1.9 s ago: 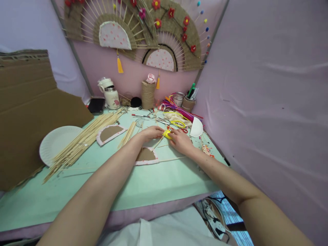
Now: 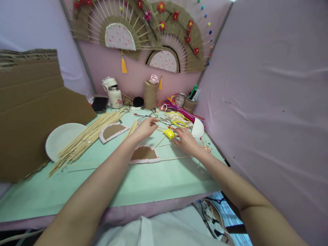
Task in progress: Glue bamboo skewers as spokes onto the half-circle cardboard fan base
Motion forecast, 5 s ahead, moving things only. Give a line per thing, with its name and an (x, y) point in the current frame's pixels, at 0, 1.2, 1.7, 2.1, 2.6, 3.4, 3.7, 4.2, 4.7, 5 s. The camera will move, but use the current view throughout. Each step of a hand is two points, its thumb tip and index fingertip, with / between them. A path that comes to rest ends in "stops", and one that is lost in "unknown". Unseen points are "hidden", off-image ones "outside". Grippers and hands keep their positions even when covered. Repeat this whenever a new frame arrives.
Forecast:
yellow clay packet: (169, 134) hidden (168, 133) (169, 133) (171, 120) (153, 123) stops
pink clay packet: hidden hidden hidden hidden hidden (160, 107) (162, 103) (163, 101) (182, 128) (174, 139)
bamboo skewer: (161, 141) (161, 141) (161, 141) (163, 138) (165, 134) stops
left hand: (157, 126)/(158, 122) (145, 155)/(149, 158) (145, 153)/(150, 155) (161, 139)/(161, 136) (157, 139)/(161, 137) (157, 141)/(161, 142) (157, 142)/(161, 141) (156, 143)/(161, 142) (157, 141)/(161, 140) (158, 140)/(161, 138)
right hand: (174, 139)/(172, 132) (157, 142)/(155, 143) (166, 137)/(167, 134) (170, 139)/(173, 133) (171, 125)/(175, 120) (159, 108)/(161, 106) (161, 108)/(163, 107) (161, 105)/(163, 104) (181, 130)/(184, 129) (176, 141)/(178, 141)

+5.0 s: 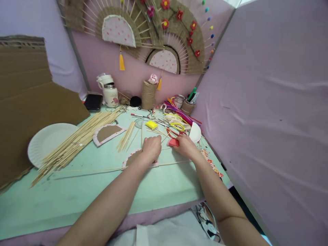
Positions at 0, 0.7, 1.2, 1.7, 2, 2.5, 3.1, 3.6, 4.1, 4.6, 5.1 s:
left hand: (157, 143)/(160, 141) (157, 142)/(160, 140) (158, 142)/(160, 140) (158, 142)/(160, 140) (160, 143)/(160, 140) (146, 147)/(148, 144) (147, 164)/(151, 164) stops
right hand: (175, 145)/(176, 144) (171, 143)/(173, 140) (171, 142)/(172, 137) (171, 142)/(171, 135) (171, 143)/(172, 134) (170, 141)/(171, 133) (156, 147)/(155, 148) (155, 149)/(155, 150) (155, 150)/(155, 151) (155, 150)/(156, 151) (156, 148)/(155, 146)

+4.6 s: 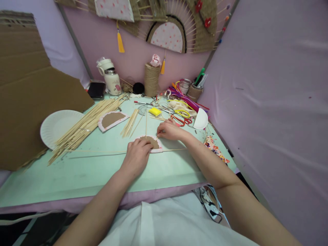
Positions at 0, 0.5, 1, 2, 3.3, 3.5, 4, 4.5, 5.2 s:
left hand: (148, 149)/(154, 149) (148, 148)/(154, 148) (149, 148)/(154, 148) (147, 146)/(152, 146) (148, 142)/(152, 142) stops
right hand: (158, 135)/(158, 136) (159, 133)/(158, 132) (182, 114)/(179, 115) (180, 142)/(175, 139) (168, 145)/(162, 145) stops

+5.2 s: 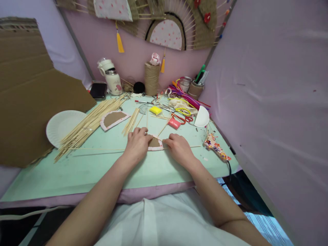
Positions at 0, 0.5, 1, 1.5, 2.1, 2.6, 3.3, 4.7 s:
left hand: (149, 139)/(152, 140) (149, 140)/(152, 140) (149, 139)/(152, 140) (149, 140)/(153, 140) (149, 139)/(153, 140) (149, 139)/(152, 140) (149, 139)/(152, 139) (136, 124)/(135, 123)
right hand: (167, 143)/(163, 143) (168, 143)/(163, 143) (168, 143)/(163, 143) (168, 143)/(163, 143) (168, 143)/(163, 143) (168, 143)/(163, 144) (169, 142)/(163, 143) (188, 136)/(186, 133)

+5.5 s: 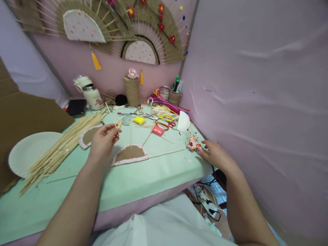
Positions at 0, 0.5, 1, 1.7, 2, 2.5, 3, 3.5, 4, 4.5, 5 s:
floral hot glue gun: (195, 145) (197, 144) (217, 131) (200, 137) (193, 139) (185, 140) (182, 140) (176, 142) (172, 146) (184, 141) (181, 139)
bamboo skewer: (112, 119) (108, 123) (87, 120) (77, 122) (73, 123) (75, 118) (73, 122) (72, 126) (76, 125) (107, 122) (131, 128)
left hand: (119, 129)/(116, 126) (116, 129)/(112, 127) (98, 127)/(93, 126) (89, 126)/(86, 127) (86, 125)/(82, 129) (89, 124)/(90, 128) unknown
right hand: (199, 151)/(201, 143) (200, 150)/(201, 140) (211, 140)/(211, 141) (194, 146)/(188, 144) (186, 146)/(182, 144) (179, 147)/(175, 146) (176, 147)/(174, 148) (171, 150)/(169, 149) (167, 154)/(165, 153) (179, 148)/(176, 149) (176, 146)/(174, 149)

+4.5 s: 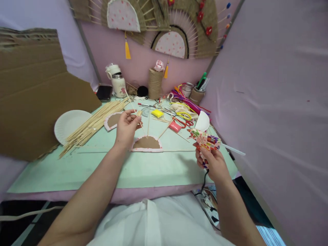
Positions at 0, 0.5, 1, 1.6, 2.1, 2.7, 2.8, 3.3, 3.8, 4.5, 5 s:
floral hot glue gun: (205, 141) (202, 138) (180, 141) (177, 142) (175, 141) (170, 141) (170, 141) (169, 141) (168, 139) (169, 141) (169, 142)
bamboo skewer: (133, 108) (154, 118) (145, 129) (152, 162) (153, 164) (160, 168) stops
left hand: (142, 117)/(136, 112) (161, 122)/(156, 121) (149, 128)/(147, 128) (153, 158)/(155, 157) (153, 157)/(154, 158) (152, 158)/(153, 159) stops
right hand: (200, 147)/(194, 147) (196, 144)/(192, 147) (177, 141)/(179, 151) (173, 142)/(179, 151) (169, 142)/(179, 151) (164, 144)/(178, 150) (164, 144)/(178, 151) (163, 143)/(178, 150) (163, 141)/(178, 149) (164, 143)/(178, 151) (164, 144)/(180, 151)

